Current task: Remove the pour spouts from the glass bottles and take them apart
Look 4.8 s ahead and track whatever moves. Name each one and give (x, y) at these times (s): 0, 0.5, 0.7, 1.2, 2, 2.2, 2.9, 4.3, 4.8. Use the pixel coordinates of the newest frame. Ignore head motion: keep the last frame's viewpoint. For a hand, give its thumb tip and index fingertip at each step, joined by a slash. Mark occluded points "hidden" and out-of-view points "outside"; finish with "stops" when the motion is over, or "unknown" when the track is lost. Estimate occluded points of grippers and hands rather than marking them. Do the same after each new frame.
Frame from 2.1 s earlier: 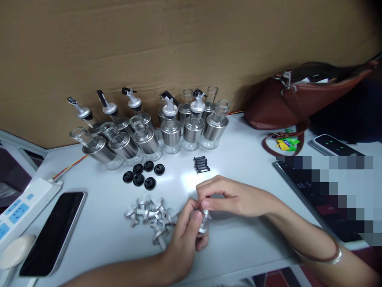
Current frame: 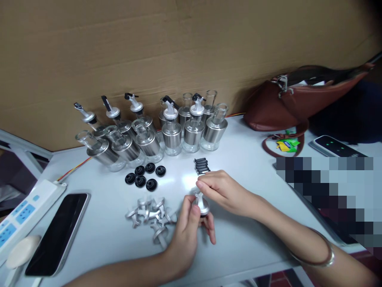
black rubber stopper: (203, 214) (200, 217) (199, 217) (200, 217) (203, 219) (200, 217) (199, 218) (201, 222) (200, 222)
small black spout cap: hidden hidden (200, 190) (200, 191) hidden hidden (203, 176) hidden hidden
right hand: (196, 183)/(214, 194) (195, 183)/(211, 196) (199, 177)/(206, 189) (201, 168)/(208, 181) (194, 186)/(209, 199) (194, 186)/(209, 198) (207, 177)/(207, 178) unknown

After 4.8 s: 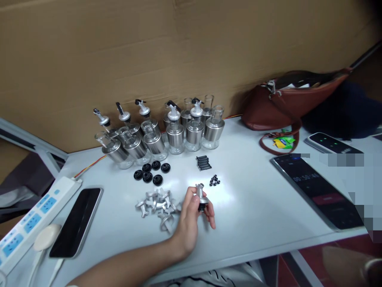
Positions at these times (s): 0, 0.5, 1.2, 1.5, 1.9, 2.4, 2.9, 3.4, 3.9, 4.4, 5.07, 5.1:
silver pour spout body: (201, 197) (196, 194) (208, 193) (199, 185) (197, 185) (202, 183) (203, 176) (212, 151) (200, 161) (192, 167) (179, 193) (178, 194)
black rubber stopper: (202, 207) (193, 204) (191, 192) (189, 185) (191, 185) (194, 183) (194, 177) (144, 157) (149, 160) hidden hidden hidden
left hand: (197, 192)/(204, 200) (203, 194)/(199, 197) (200, 190)/(205, 203) (195, 188)/(189, 193) (188, 177)/(182, 193) (200, 171)/(194, 191) (194, 181)/(190, 178) (147, 159)/(144, 158) (148, 170)/(152, 170) (150, 171)/(158, 171) (154, 176)/(158, 173) (156, 177)/(159, 174)

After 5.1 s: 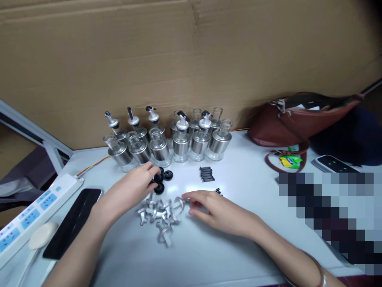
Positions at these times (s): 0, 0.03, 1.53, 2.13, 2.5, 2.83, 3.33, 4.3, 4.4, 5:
glass bottle with steel sleeve: (181, 144) (181, 144) (181, 144) (183, 155) (204, 203) (198, 207) (202, 217) (206, 222) (204, 217) (210, 218)
silver pour spout body: (183, 124) (183, 124) (183, 124) (191, 131) (214, 173) (205, 203) (218, 215) (223, 210) (227, 209) (258, 202)
black spout lever: (181, 114) (181, 114) (181, 114) (191, 119) (216, 161) (206, 192) (220, 204) (222, 194) (229, 196) (278, 211)
left hand: (157, 183)/(161, 181) (159, 185)/(163, 182) (220, 250)/(218, 228) (173, 227)/(177, 211) (211, 248)/(175, 196) (219, 222)/(202, 191) (221, 235)/(204, 200) (225, 243)/(205, 215) (226, 245)/(204, 218) (227, 242)/(210, 206)
right hand: (191, 211)/(181, 200) (190, 211)/(181, 201) (182, 136)/(189, 113) (186, 137)/(187, 125) (213, 180)/(202, 155) (206, 213)/(190, 186) (222, 237)/(206, 205) (227, 224)/(214, 196) unknown

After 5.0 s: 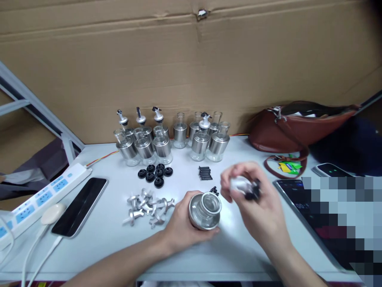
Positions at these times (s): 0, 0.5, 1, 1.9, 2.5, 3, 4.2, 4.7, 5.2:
glass bottle with steel sleeve: (204, 212) (204, 200) (189, 157) (184, 146) stops
silver pour spout body: (241, 186) (219, 162) (205, 145) (196, 164) (192, 198) (193, 208) (193, 209) (194, 210) (193, 206)
black rubber stopper: hidden hidden hidden hidden (191, 205) (190, 216) stops
black spout lever: (255, 191) (234, 213) (205, 145) (201, 167) (193, 187) (194, 196) (207, 170) (206, 169) (201, 166)
left hand: (218, 231)/(204, 199) (215, 221)/(198, 187) (199, 200)/(186, 176) (200, 200)/(195, 186) (202, 201)/(190, 199) (204, 214)/(198, 213) (207, 215)/(201, 215) (207, 214)/(201, 214) (207, 212)/(201, 211)
right hand: (225, 186)/(233, 182) (208, 190)/(209, 188) (188, 140)/(190, 139) (185, 159)/(192, 159) (187, 194)/(193, 189) (185, 202)/(194, 195) (212, 166)/(213, 168) (211, 167)/(211, 170) (197, 185)/(198, 192)

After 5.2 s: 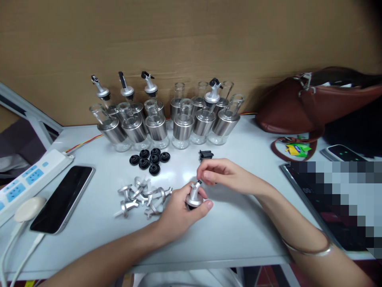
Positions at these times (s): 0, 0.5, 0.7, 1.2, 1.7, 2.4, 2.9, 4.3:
small black spout cap: (199, 182) (196, 177) hidden hidden hidden hidden (213, 156) hidden
left hand: (211, 203)/(202, 201) (210, 199)/(202, 199) (210, 200)/(203, 200) (211, 202)/(204, 199) (212, 200)/(201, 197) (209, 197)/(199, 195) (205, 197)/(199, 198) (209, 200)/(200, 197)
right hand: (200, 175)/(201, 181) (195, 178)/(196, 187) (195, 178)/(201, 192) (194, 176)/(207, 195) (194, 173)/(205, 193) (194, 172)/(204, 188) (215, 157)/(213, 156) (196, 183)/(201, 186)

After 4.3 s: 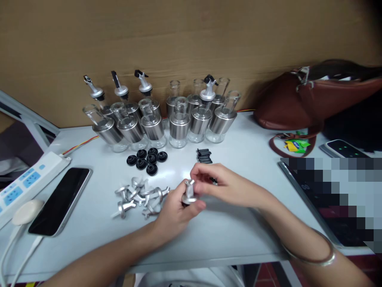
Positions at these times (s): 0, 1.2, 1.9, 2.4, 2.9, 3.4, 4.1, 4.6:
silver pour spout body: (189, 195) (196, 201) (200, 218) (199, 208) (197, 200) (196, 202) (203, 212) (198, 197)
black rubber stopper: (186, 204) hidden hidden (191, 214) (189, 206) (189, 209) (197, 220) (194, 208)
left hand: (205, 200)/(198, 196) (195, 212)/(189, 215) (196, 250)/(179, 235) (200, 232)/(177, 225) (194, 215)/(181, 218) (195, 225)/(176, 227) (205, 247)/(179, 238) (201, 223)/(183, 227)
right hand: (192, 183)/(198, 185) (187, 191)/(205, 206) (187, 210)/(215, 214) (189, 195)/(210, 211) (188, 185)/(208, 204) (189, 184)/(208, 205) (192, 195)/(215, 211) (185, 182)/(209, 202)

